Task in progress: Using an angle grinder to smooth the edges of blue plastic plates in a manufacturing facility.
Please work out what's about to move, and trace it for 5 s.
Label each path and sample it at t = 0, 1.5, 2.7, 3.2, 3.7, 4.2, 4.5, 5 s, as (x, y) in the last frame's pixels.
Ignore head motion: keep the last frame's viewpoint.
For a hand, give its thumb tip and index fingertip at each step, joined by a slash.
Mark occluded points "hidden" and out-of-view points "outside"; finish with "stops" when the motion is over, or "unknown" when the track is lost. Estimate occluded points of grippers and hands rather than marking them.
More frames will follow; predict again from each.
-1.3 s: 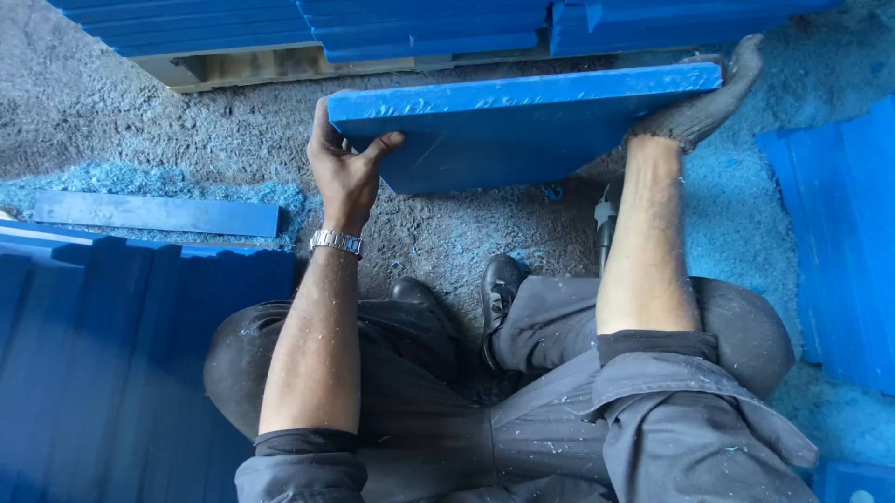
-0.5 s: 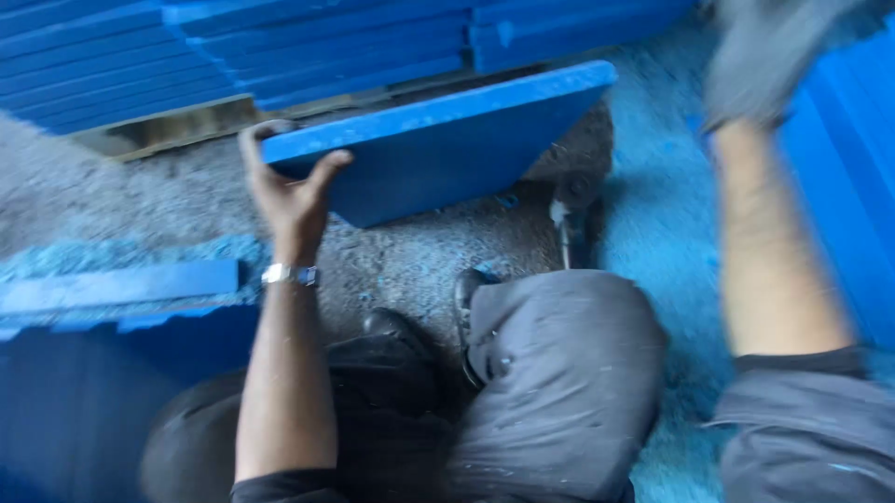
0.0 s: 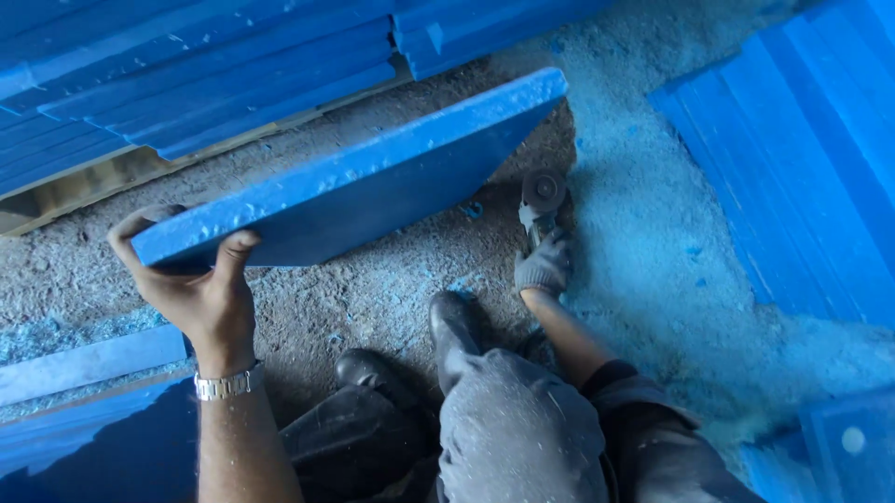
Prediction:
blue plastic plate: (357, 189) (349, 209) (335, 224) (330, 224) (340, 216) (330, 218) (330, 228) (330, 225)
angle grinder: (540, 226) (638, 228) (538, 259) (503, 263) (545, 269) (521, 285) (401, 318) (361, 382)
left hand: (251, 245)/(167, 225) (253, 262)/(157, 240) (252, 267)/(167, 246) (257, 264)/(172, 244) (266, 259)/(186, 247) (265, 258)/(179, 244) (266, 264)/(186, 249) (259, 263)/(184, 249)
right hand: (518, 253)/(561, 224) (684, 186)/(588, 184) (601, 214)/(531, 208) (559, 225)/(500, 217) (633, 210)/(559, 199) (580, 239)/(519, 231) (449, 281)/(428, 267) (512, 269)/(460, 243)

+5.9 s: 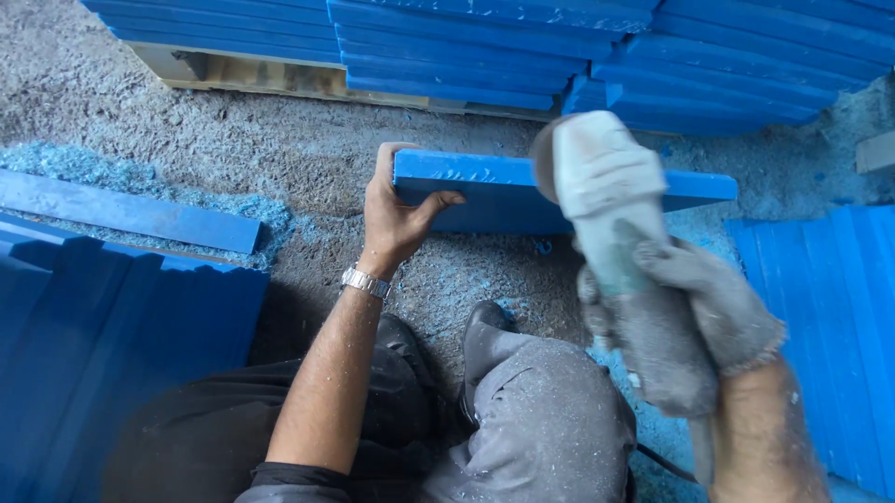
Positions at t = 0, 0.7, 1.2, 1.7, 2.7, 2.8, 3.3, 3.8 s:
blue plastic plate: (524, 196) (485, 203) (571, 185) (573, 182) (614, 195) (573, 191) (530, 195) (518, 204)
angle grinder: (626, 263) (580, 259) (539, 243) (520, 241) (586, 263) (532, 255) (786, 296) (783, 292)
left hand: (461, 192)/(419, 154) (459, 186)/(412, 153) (462, 190)/(417, 156) (460, 186)/(422, 152) (469, 190)/(425, 163) (456, 188)/(422, 160) (453, 194)/(415, 165) (447, 206)/(408, 180)
right hand: (639, 261)/(588, 256) (597, 256)/(548, 277) (547, 241)/(515, 248) (530, 238)/(501, 243) (588, 245)/(535, 271) (547, 230)/(499, 262) (828, 283)/(733, 256) (828, 273)/(723, 258)

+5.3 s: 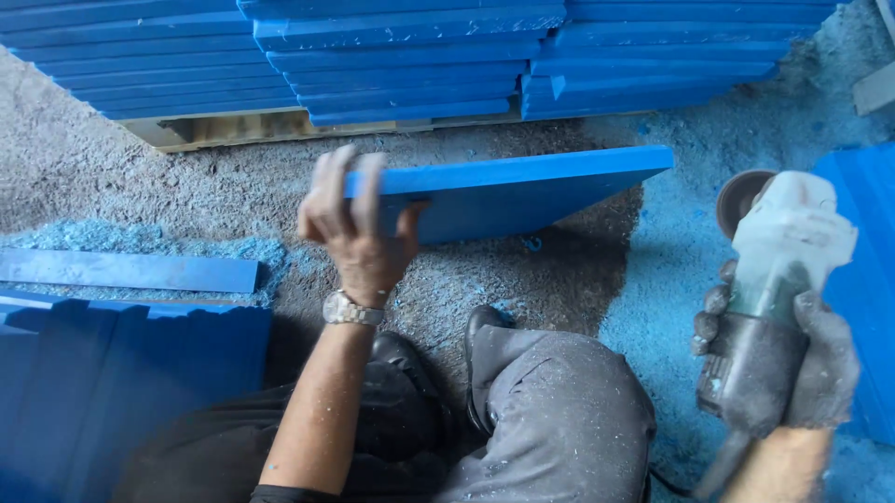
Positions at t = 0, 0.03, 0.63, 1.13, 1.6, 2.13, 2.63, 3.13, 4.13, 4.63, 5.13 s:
blue plastic plate: (489, 191) (492, 190) (424, 179) (374, 191) (464, 145) (453, 187) (399, 227) (394, 227) (396, 207) (395, 222) (465, 217)
angle grinder: (769, 296) (767, 299) (709, 365) (669, 363) (726, 376) (714, 376) (685, 363) (636, 302) (648, 333) (576, 273) (526, 294)
left hand: (426, 189)/(365, 154) (435, 185)/(385, 148) (591, 143)/(595, 103) (383, 89)/(362, 103) outside/(357, 13) (271, 95)/(287, 124) (220, 212)/(229, 218) (218, 208)/(225, 215) (305, 181)/(292, 186) (299, 242)/(250, 218) (405, 229)/(360, 211)
right hand: (806, 312)/(736, 281) (802, 316)/(733, 283) (734, 363)/(684, 337) (694, 357)/(649, 338) (743, 387)/(698, 347) (736, 388)/(699, 338) (704, 373)/(663, 333) (656, 310)/(605, 285) (667, 329)/(622, 309) (590, 270)/(544, 259) (540, 288)/(495, 279)

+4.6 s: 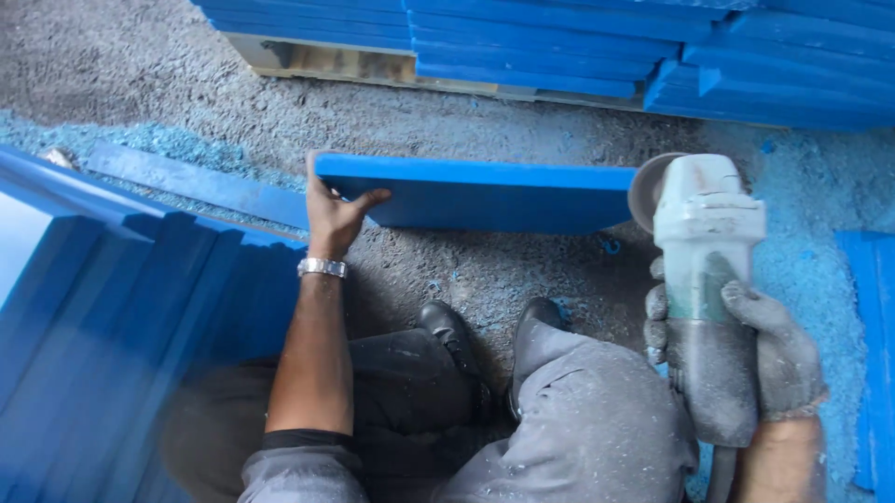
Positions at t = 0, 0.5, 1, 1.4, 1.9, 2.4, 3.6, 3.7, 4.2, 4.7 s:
blue plastic plate: (489, 193) (571, 202) (617, 201) (587, 198) (588, 201) (596, 198) (634, 179) (632, 168) (510, 151) (473, 157)
angle grinder: (706, 291) (651, 302) (522, 266) (710, 271) (687, 273) outside (710, 411) (705, 420) (650, 387) (635, 368)
left hand: (390, 193)/(347, 159) (501, 201)/(459, 173) (493, 196)/(455, 173) (493, 201)/(449, 173) (495, 206)/(457, 176) (489, 209)/(451, 177) (724, 156)/(725, 96) (689, 145)/(680, 82) (414, 55)/(383, 48) (415, 124)/(363, 65)
right hand: (733, 292)/(662, 267) (679, 301)/(608, 277) (535, 249)/(505, 263) (737, 262)/(662, 255) (720, 260)/(653, 258) outside/(891, 250) (727, 424)/(683, 389) (725, 424)/(679, 395) (652, 455)/(628, 428) (641, 396)/(628, 376)

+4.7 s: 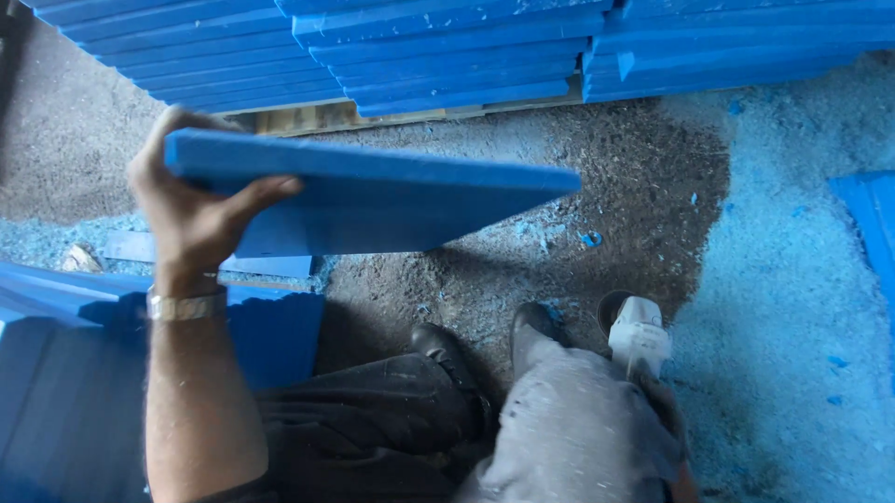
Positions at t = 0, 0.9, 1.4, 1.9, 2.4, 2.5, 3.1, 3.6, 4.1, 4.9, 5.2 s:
blue plastic plate: (364, 198) (490, 160) (500, 211) (497, 206) (495, 207) (488, 205) (495, 204) (509, 203) (452, 207) (542, 200) (504, 205)
angle grinder: (639, 356) (703, 382) (752, 351) (696, 319) (779, 332) (771, 324) (655, 308) (469, 288) (561, 288) (469, 308) (389, 302)
left hand: (291, 184)/(234, 143) (387, 163)/(343, 126) (410, 235)/(361, 200) (414, 229)/(358, 195) (412, 230)/(357, 198) (409, 226)/(352, 195) (409, 226)/(357, 191) (402, 218)/(361, 189) (410, 222)/(359, 188) (402, 208)/(360, 177) (408, 222)/(363, 183)
right hand: (650, 384)/(635, 365) (722, 399)/(673, 358) (789, 375)/(707, 305) (707, 328)/(643, 295) (814, 338)/(724, 294) (803, 333)/(718, 286) (668, 316)/(613, 284) (456, 295)/(452, 244) (564, 284)/(533, 262) (339, 292)/(354, 293) (360, 275)/(367, 297)

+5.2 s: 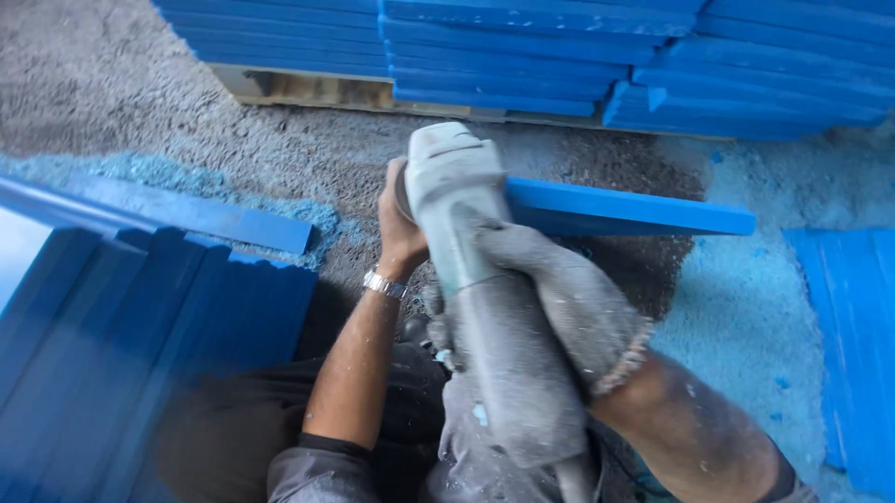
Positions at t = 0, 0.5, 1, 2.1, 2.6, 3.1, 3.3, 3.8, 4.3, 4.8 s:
blue plastic plate: (566, 210) (564, 200) (519, 195) (567, 202) (550, 205) (574, 192) (582, 180) (620, 158) (616, 155) (491, 143)
angle grinder: (487, 279) (726, 299) (615, 272) (566, 263) outside (722, 387) (685, 380) (640, 303) (633, 291) (631, 297)
left hand: (468, 210)/(427, 163) (477, 203)/(433, 163) (476, 203)/(433, 166) (478, 210)/(433, 171) (476, 214)/(433, 172) (500, 182)/(479, 141) (576, 181)/(565, 127) (643, 161)/(640, 101) (647, 167)/(626, 111) (437, 140)/(416, 88)
right hand: (478, 246)/(449, 273) (745, 254)/(672, 260) (634, 222)/(575, 242) (592, 204)/(541, 234) outside/(892, 288) (743, 395)/(696, 361) (710, 400)/(660, 365) (610, 315)/(667, 309) (609, 311)/(658, 297) (607, 318)/(650, 310)

